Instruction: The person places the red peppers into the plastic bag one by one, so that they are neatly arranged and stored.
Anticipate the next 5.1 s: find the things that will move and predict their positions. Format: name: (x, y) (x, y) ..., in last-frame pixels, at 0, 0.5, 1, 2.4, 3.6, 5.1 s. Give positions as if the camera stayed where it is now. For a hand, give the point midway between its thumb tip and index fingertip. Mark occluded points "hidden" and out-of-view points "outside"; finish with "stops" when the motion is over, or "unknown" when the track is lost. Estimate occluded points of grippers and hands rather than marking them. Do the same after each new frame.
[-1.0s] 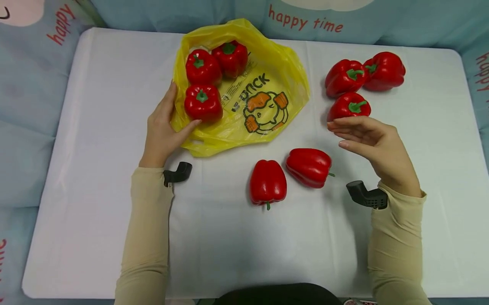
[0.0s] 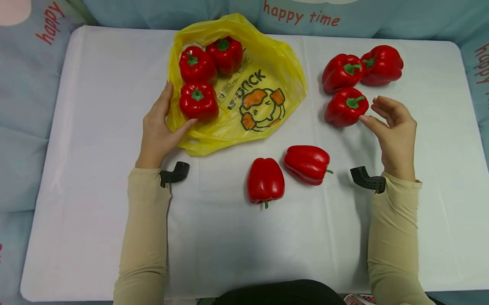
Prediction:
red bell pepper: (382, 64) (382, 64) (382, 64) (382, 64) (387, 66) (386, 75)
red bell pepper: (346, 107) (346, 107) (340, 110) (336, 115) stops
right hand: (366, 105) (354, 104) (347, 108) (399, 63) (394, 53) (396, 66)

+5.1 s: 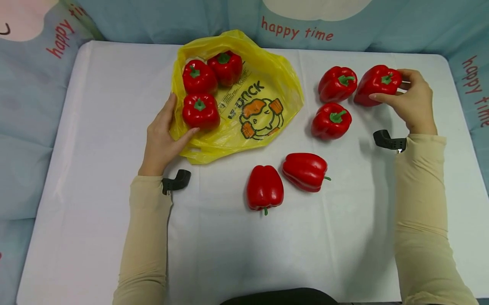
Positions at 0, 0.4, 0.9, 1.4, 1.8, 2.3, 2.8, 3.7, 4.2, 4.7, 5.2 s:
red bell pepper: (377, 86) (382, 77) (385, 57) (351, 55) (308, 65) (262, 84) (239, 94) (227, 95) stops
right hand: (387, 77) (391, 69) (394, 49) (358, 49) (314, 60) (263, 81) (237, 90) (224, 90) (225, 89) (231, 89) (235, 88)

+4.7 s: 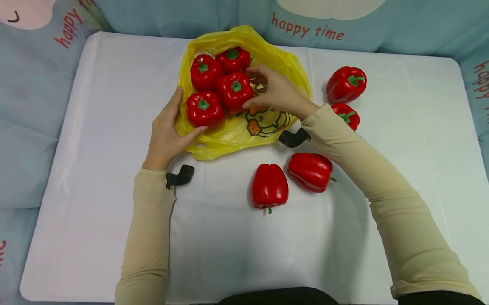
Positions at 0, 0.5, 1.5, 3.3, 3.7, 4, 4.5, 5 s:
right hand: (239, 86) (244, 84) (292, 102) (341, 111) (332, 112) stops

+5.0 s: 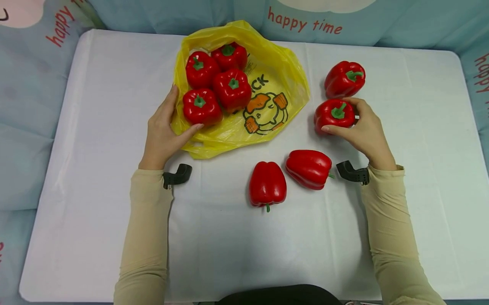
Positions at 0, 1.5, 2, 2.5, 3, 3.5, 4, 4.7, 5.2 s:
red bell pepper: (335, 117) (330, 96) (304, 80) (288, 72) (272, 66) (264, 69) (261, 75) (261, 75) (258, 70)
right hand: (331, 110) (327, 90) (302, 72) (283, 65) (267, 58) (257, 63) (254, 68) (261, 79) (259, 76)

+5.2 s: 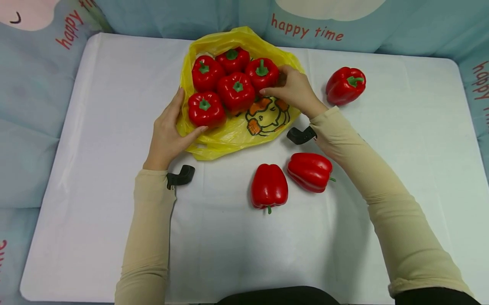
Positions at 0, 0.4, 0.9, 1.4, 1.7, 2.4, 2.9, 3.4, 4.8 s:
red bell pepper: (309, 172) (309, 172) (309, 172) (309, 172) (309, 172) (309, 172) (310, 170) (309, 164) (271, 129)
right hand: (262, 80) (272, 80) (296, 104) (328, 127) (337, 154) (320, 176) (316, 175) (317, 169) (279, 131)

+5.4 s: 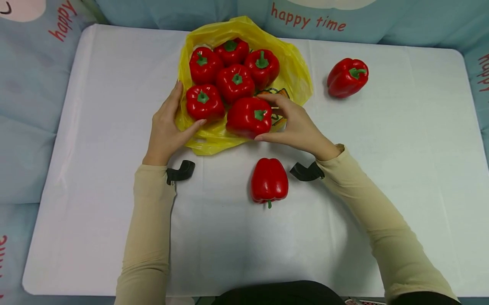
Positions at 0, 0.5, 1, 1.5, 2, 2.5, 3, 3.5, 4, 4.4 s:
red bell pepper: (250, 118) (240, 125) (239, 125) (243, 121) stops
red bell pepper: (270, 180) (270, 180) (270, 180) (270, 180) (270, 180) (270, 180) (270, 180) (270, 180) (270, 181) (274, 172)
right hand: (253, 116) (238, 124) (237, 123) (240, 117) (247, 118) (255, 120) (273, 150) (271, 181) (268, 181) (278, 163)

